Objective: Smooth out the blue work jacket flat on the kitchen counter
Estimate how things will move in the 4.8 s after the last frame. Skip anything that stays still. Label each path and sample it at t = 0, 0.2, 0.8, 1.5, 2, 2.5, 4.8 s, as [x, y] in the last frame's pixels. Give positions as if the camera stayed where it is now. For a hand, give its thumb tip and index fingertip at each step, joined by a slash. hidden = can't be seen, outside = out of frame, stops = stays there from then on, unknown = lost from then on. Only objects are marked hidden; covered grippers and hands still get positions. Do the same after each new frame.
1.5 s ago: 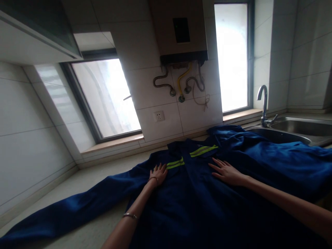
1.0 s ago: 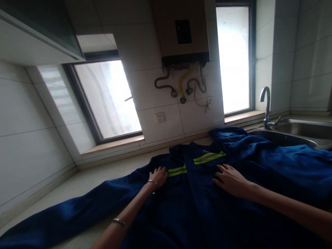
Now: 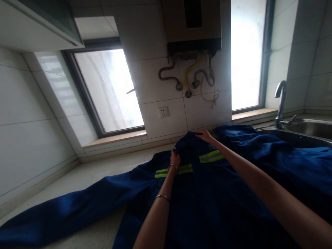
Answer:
left hand: [180, 154]/[175, 147] [176, 157]/[171, 145] [175, 149]/[174, 144] [177, 152]/[177, 145] [179, 144]/[181, 142] [176, 156]/[172, 156] unknown
right hand: [196, 136]/[196, 134] [200, 138]/[197, 136] [205, 137]/[198, 137] [199, 143]/[198, 139] [199, 141]/[198, 140] [196, 149]/[196, 142] [186, 153]/[189, 149]

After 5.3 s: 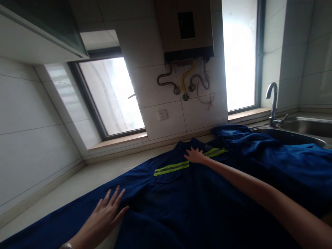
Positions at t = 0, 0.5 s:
left hand: [123, 214]/[127, 199] [144, 191]/[141, 178]

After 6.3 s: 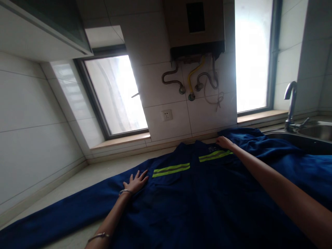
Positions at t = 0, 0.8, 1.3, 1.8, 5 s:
blue work jacket with yellow-green reflective stripes: [199, 196] [199, 197] [198, 197] [197, 198] [206, 209]

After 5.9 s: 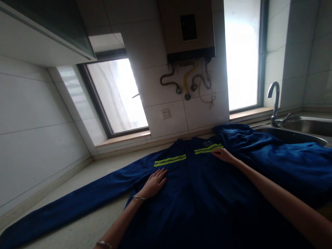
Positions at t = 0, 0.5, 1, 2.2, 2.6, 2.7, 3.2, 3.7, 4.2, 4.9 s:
blue work jacket with yellow-green reflective stripes: [196, 187] [196, 188] [197, 188] [197, 190] [198, 193] [198, 193] [200, 199] [202, 209] [205, 216] [198, 197]
left hand: [166, 179]/[168, 170] [167, 179]/[168, 170] [167, 179]/[168, 170] [167, 179]/[168, 170] [166, 180]/[168, 171] [166, 180]/[168, 171] [166, 182]/[167, 173] [170, 181]/[170, 174] outside [175, 165]/[172, 159]

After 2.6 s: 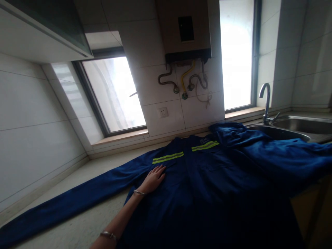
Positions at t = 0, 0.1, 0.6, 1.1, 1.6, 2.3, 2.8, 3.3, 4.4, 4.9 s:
blue work jacket with yellow-green reflective stripes: [194, 185] [194, 185] [196, 190] [198, 198] [201, 203] [195, 190] [191, 180] [189, 172] [185, 161] [184, 161]
left hand: [164, 175]/[166, 166] [164, 175]/[165, 167] [164, 176]/[165, 168] [168, 175]/[169, 168] outside [173, 161]/[170, 155] [174, 155]/[171, 152] [173, 150]/[171, 147] unknown

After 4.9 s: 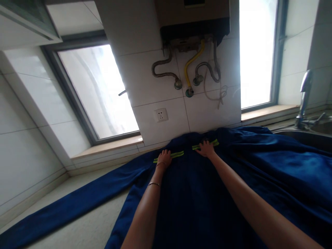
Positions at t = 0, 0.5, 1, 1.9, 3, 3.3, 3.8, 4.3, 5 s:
blue work jacket with yellow-green reflective stripes: [192, 187] [193, 188] [194, 195] [198, 212] [204, 243] outside outside outside outside
left hand: [171, 157]/[171, 153] [190, 178]/[188, 166] [191, 187]/[190, 168] [184, 202]/[186, 195] outside outside outside outside outside
right hand: [196, 150]/[200, 145] [197, 148]/[201, 150] [197, 152]/[198, 152] outside outside unknown

